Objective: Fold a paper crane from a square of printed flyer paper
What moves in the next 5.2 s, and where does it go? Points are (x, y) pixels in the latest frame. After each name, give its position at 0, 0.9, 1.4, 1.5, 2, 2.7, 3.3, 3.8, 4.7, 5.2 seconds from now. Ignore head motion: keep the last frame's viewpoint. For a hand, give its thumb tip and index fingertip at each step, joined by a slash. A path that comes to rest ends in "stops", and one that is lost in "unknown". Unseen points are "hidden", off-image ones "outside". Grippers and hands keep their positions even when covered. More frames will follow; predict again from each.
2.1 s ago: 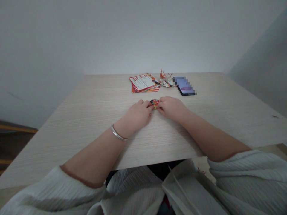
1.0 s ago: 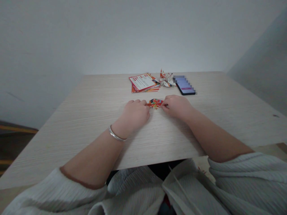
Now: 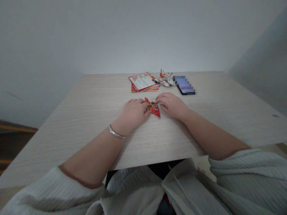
left hand: (151, 110)/(149, 108) (147, 110)/(149, 112) (150, 111)/(150, 113) (151, 112)/(151, 113) (149, 109)/(149, 113) (149, 108)/(146, 109) (150, 108)/(147, 109) (153, 110)/(155, 109) stops
right hand: (162, 105)/(154, 104) (156, 111)/(154, 110) (155, 112)/(154, 113) (154, 111)/(153, 112) (156, 110)/(156, 110) (155, 108)/(158, 110) (155, 108)/(158, 110) (158, 106)/(161, 108) (158, 105)/(161, 107) (161, 108)/(158, 109)

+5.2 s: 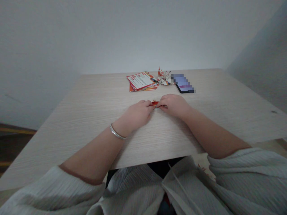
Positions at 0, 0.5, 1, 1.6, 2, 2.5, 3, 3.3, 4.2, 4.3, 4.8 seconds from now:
left hand: (150, 113)/(154, 108) (150, 112)/(154, 110) (150, 113)/(153, 109) (149, 112)/(153, 109) (148, 110)/(149, 111) (148, 110)/(150, 110) (149, 109)/(148, 101) (150, 111)/(148, 109) (149, 110)/(149, 106) (149, 110)/(150, 108) (148, 111)/(148, 113)
right hand: (159, 107)/(156, 108) (161, 107)/(159, 107) (162, 107)/(160, 108) (163, 105)/(162, 106) (163, 107)/(161, 108) (164, 108)/(164, 110) (158, 109)/(156, 104) (158, 110)/(157, 103) (156, 108)/(154, 108) (156, 108)/(155, 109) (156, 112)/(157, 112)

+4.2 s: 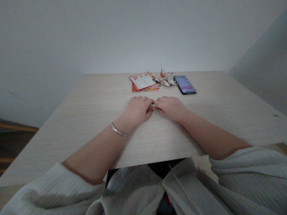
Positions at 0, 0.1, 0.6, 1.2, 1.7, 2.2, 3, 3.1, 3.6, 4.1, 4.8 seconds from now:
left hand: (151, 109)/(151, 106) (151, 110)/(152, 108) (150, 111)/(150, 113) (149, 110)/(149, 112) (149, 110)/(149, 112) (150, 109)/(149, 112) (151, 106)/(148, 109) (151, 107)/(148, 108) (151, 107)/(148, 109) (150, 109)/(152, 109) (152, 110)/(152, 110)

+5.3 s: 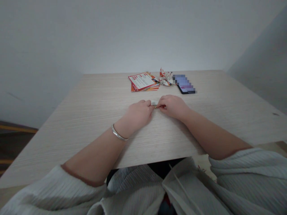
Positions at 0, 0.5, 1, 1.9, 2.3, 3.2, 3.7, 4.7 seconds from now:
left hand: (150, 111)/(150, 111) (150, 112)/(151, 110) (149, 111)/(151, 110) (149, 110)/(147, 112) (151, 113)/(153, 109) (150, 111)/(153, 109) (150, 109)/(152, 106) (149, 110)/(149, 112)
right hand: (159, 107)/(156, 108) (162, 108)/(159, 109) (163, 108)/(160, 109) (163, 108)/(161, 109) (163, 109)/(160, 111) (164, 105)/(156, 102) (158, 109)/(155, 110) (155, 111)/(153, 112)

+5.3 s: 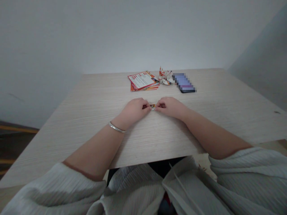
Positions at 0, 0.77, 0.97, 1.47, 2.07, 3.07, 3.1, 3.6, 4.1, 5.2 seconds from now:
left hand: (150, 108)/(148, 111) (150, 107)/(146, 110) (150, 107)/(147, 110) (150, 107)/(147, 110) (152, 110)/(155, 110) stops
right hand: (156, 109)/(156, 110) (155, 108)/(158, 110) (155, 107)/(158, 109) (155, 107)/(158, 109) (159, 104)/(162, 106) (162, 106)/(160, 107) (162, 106)/(161, 107) (163, 105)/(165, 107) (160, 107)/(158, 108) (157, 107)/(156, 107)

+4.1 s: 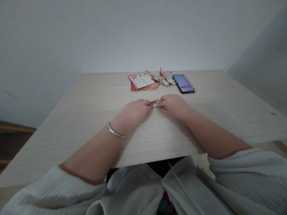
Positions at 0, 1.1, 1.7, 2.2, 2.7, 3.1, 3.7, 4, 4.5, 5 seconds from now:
partly folded colorful flyer paper: (155, 104) (153, 105) (152, 107) stops
right hand: (160, 107)/(158, 109) (157, 107)/(156, 108) (154, 109)/(154, 109) (154, 106)/(154, 107) (154, 104)/(153, 105) (153, 105)/(153, 106) (155, 108)/(154, 107) (155, 109)/(155, 109) (161, 107)/(160, 108) (165, 104)/(163, 105)

